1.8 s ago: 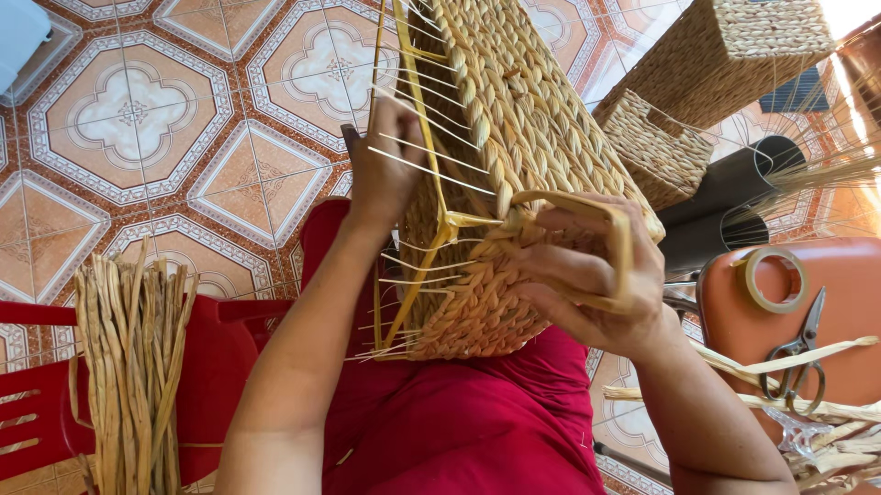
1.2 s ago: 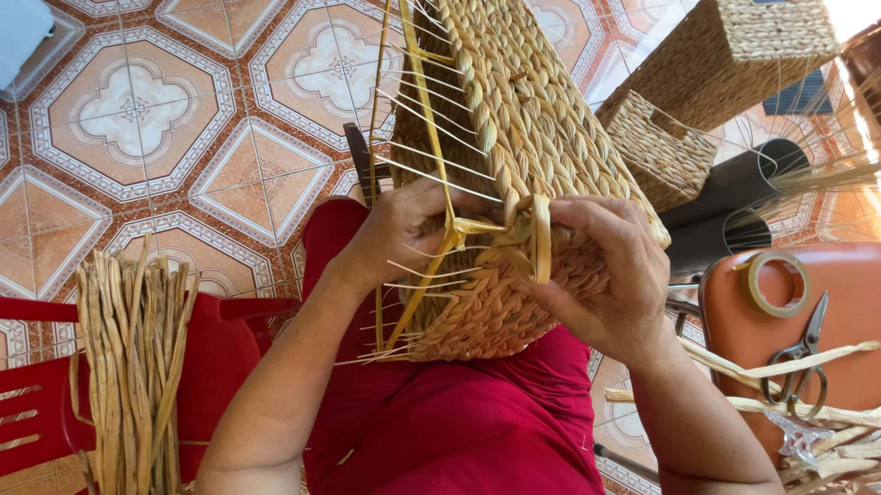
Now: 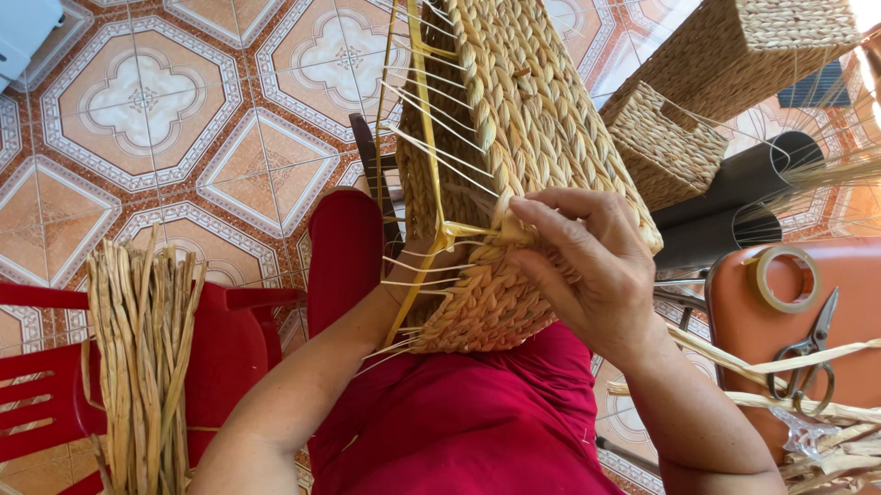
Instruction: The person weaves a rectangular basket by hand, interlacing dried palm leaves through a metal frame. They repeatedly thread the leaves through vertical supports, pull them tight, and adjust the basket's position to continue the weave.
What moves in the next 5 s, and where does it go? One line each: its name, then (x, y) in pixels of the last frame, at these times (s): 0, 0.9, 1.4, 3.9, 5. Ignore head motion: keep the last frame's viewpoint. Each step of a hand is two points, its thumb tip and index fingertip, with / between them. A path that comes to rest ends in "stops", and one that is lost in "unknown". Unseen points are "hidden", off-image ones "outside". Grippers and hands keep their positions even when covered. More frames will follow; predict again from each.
woven basket with yellow metal frame: (502, 165) (467, 275) (389, 248) (396, 285) (399, 377)
left hand: (477, 265)/(489, 239) (298, 369)/(328, 320) (227, 362)/(241, 314) outside outside
right hand: (509, 256)/(518, 202) (620, 321)/(643, 300) (540, 337)/(549, 319) (600, 398)/(604, 374) outside

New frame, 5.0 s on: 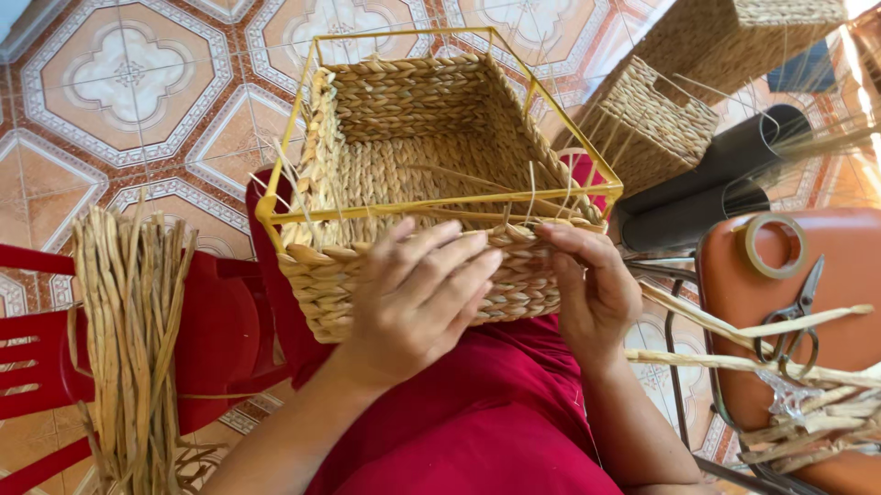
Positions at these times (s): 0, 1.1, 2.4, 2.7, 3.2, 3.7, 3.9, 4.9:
woven basket with yellow metal frame: (434, 193) (492, 242) (482, 294) (489, 306) (488, 308) (486, 290) (478, 287) (470, 270)
dried palm leaf strand: hidden (203, 320) (751, 435) (801, 438) outside (781, 445) (745, 441) (803, 429)
left hand: (485, 273)/(491, 242) (202, 324)/(186, 325) outside/(506, 477) outside/(502, 482) outside/(513, 483) (521, 447)/(529, 427) (545, 429)/(550, 410) (531, 353)/(539, 307)
right hand: (563, 253)/(561, 235) (639, 306)/(635, 305) outside outside outside (837, 478)/(867, 471) (747, 453)/(782, 459) (626, 376)/(622, 360)

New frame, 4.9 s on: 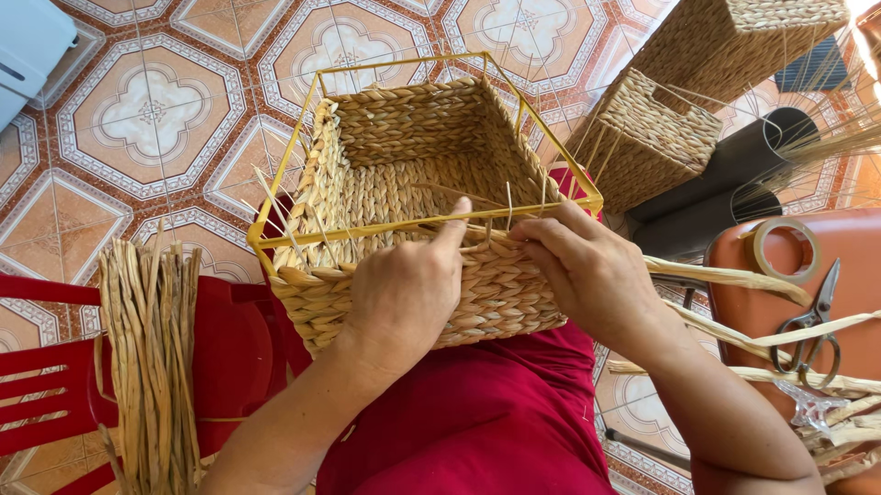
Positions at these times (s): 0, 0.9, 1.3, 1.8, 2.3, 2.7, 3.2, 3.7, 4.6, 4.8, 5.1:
dried palm leaf strand: (674, 271) (672, 269) (677, 272) (629, 238) (650, 219) (660, 222) (610, 223) (615, 221) (579, 324) (568, 331) (566, 294)
short dried palm leaf strand: hidden (433, 262) (430, 284) (430, 276) (429, 274) (429, 291) (569, 304) (600, 302) (537, 236) (523, 229) (538, 335)
left hand: (452, 247)/(459, 207) (386, 287)/(371, 294) (380, 325)/(369, 326) (381, 317)/(373, 318) (378, 314)/(369, 320) (388, 350)/(379, 357) (491, 278)/(508, 244) (497, 259)/(521, 226) (492, 253)/(520, 233) (490, 261)/(515, 240) (504, 231)/(518, 217)
right hand: (527, 249)/(523, 235) (520, 244)/(533, 235) (537, 253)/(535, 231) (506, 253)/(518, 250) (523, 245)/(531, 231) (539, 247)/(545, 236) (548, 306)/(542, 282) (559, 299)/(561, 285) (542, 254)/(535, 214) (527, 233)/(527, 220) (526, 264)/(528, 249)

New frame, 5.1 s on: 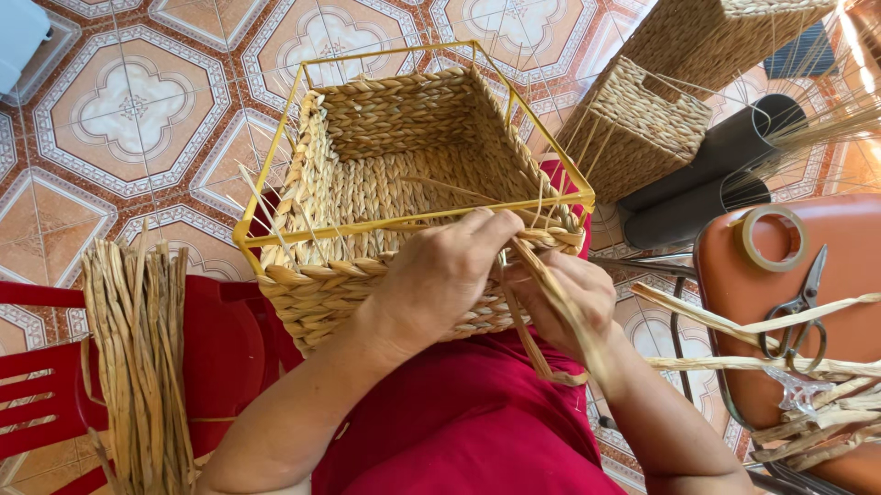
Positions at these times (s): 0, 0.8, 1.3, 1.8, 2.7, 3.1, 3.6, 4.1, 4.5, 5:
woven basket with yellow metal frame: (410, 206) (412, 206) (410, 198) (411, 199) (408, 201) (405, 194) (407, 193) (408, 190) (415, 188) (417, 181)
dried palm leaf strand: (557, 302) (549, 240) (538, 229) (569, 289) (545, 220) (575, 231) (659, 182) (650, 213) (598, 222) (589, 219)
short dried palm leaf strand: (530, 344) (555, 308) (545, 286) (535, 285) (546, 309) (515, 261) (548, 230) (532, 244) (557, 267) (556, 261)
left hand: (495, 238)/(509, 225) (521, 252)/(522, 227) (487, 241)/(510, 208) (483, 245)/(502, 224) (510, 243)/(524, 220) (512, 218)/(511, 203) (527, 224)/(517, 213) (514, 215)/(513, 209) (531, 227)/(537, 211) (509, 240)/(507, 210)
right hand: (517, 271)/(519, 257) (546, 258)/(555, 224) (547, 242)/(558, 231) (544, 279)/(558, 237) (537, 248)/(554, 231) (528, 282)/(558, 262) (581, 240)/(583, 225) (557, 247)/(552, 237) (608, 239)/(624, 213) (594, 258)/(610, 238)

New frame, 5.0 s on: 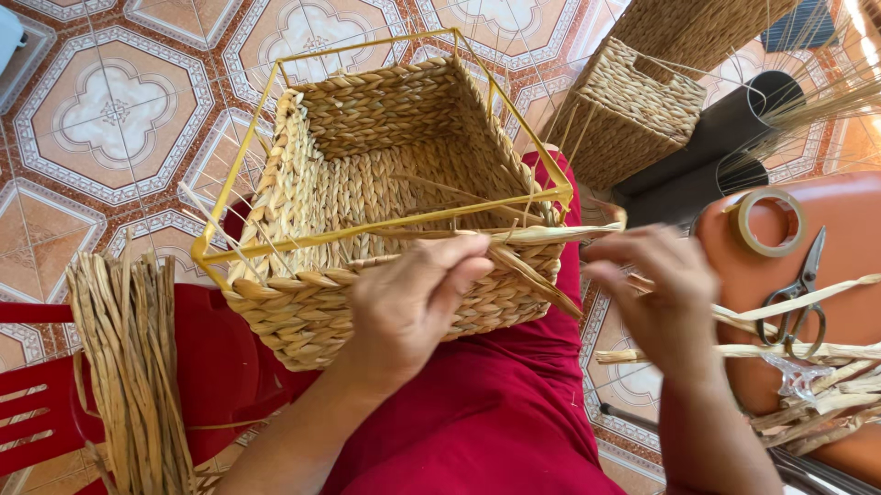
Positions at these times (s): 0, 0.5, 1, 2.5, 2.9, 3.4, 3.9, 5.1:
woven basket with yellow metal frame: (388, 203) (389, 210) (387, 211) (389, 203) (388, 206) (401, 204) (451, 183) (388, 250)
dried palm leaf strand: (571, 232) (577, 237) (554, 243) (560, 220) (560, 220) (587, 213) (639, 181) (565, 267)
dried palm leaf strand: hidden hidden hidden hidden hidden hidden (92, 327) (540, 366)
short dried palm leaf strand: (537, 279) (521, 274) (552, 214) (540, 269) stops
left hand: (488, 260)/(483, 230) (510, 233)/(504, 222) (527, 235)/(510, 229) (427, 238)/(425, 215) (472, 271)/(434, 259) (478, 240)/(461, 198) (100, 301)/(83, 307) (405, 424)/(398, 403)
right hand: (579, 269)/(595, 248) (518, 286)/(524, 258) (571, 214)/(590, 202) (577, 220)/(588, 213) (585, 215)/(583, 218) (618, 194)/(610, 191) (667, 193)/(659, 187) (643, 355)/(621, 308)

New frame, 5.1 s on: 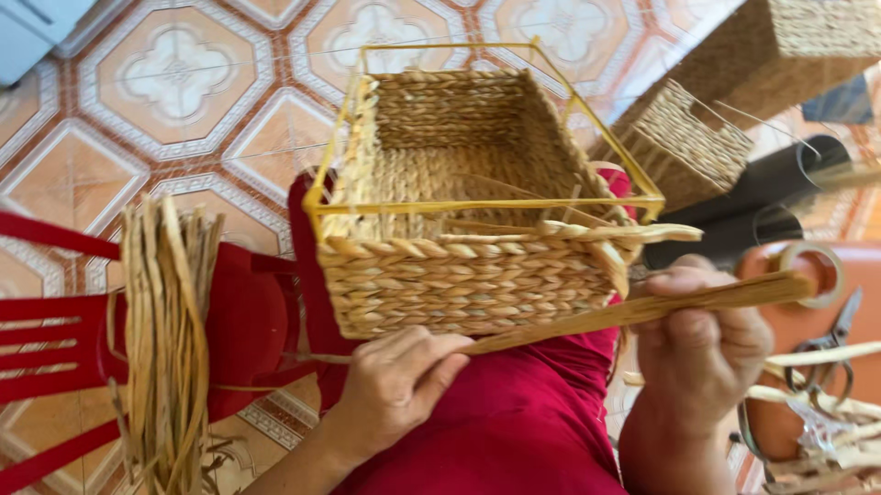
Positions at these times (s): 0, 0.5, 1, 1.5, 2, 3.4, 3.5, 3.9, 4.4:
woven basket with yellow metal frame: (475, 199) (494, 185) (507, 170) (510, 173) (516, 171) (509, 161) (509, 164) (498, 168) (515, 165)
dried palm leaf strand: (640, 232) (681, 219) (667, 214) (665, 224) (709, 219) (709, 234) (719, 231) (726, 232) (702, 222)
dried palm leaf strand: (606, 316) (714, 287) (818, 258) (802, 243) (714, 243) (563, 206) (567, 203) (561, 205) (620, 188)
short dried palm leaf strand: (613, 268) (638, 275) (656, 273) (664, 277) (674, 241) (671, 262) (675, 258) (676, 258) (669, 245)
left hand: (465, 359)/(462, 338) (609, 261)/(615, 222) (609, 247)/(637, 227) (640, 229)/(645, 218) (658, 229)/(654, 208) (632, 239)/(652, 216) (634, 236)/(650, 216) (633, 236)/(653, 221) (656, 253)/(660, 224)
right hand: (707, 312)/(686, 274) (859, 309)/outside (670, 244)/(681, 226) (647, 229)/(665, 215) (703, 260)/(716, 246) (659, 238)/(677, 201) (682, 208)/(683, 187) (653, 197)/(642, 175) (681, 180)/(683, 167)

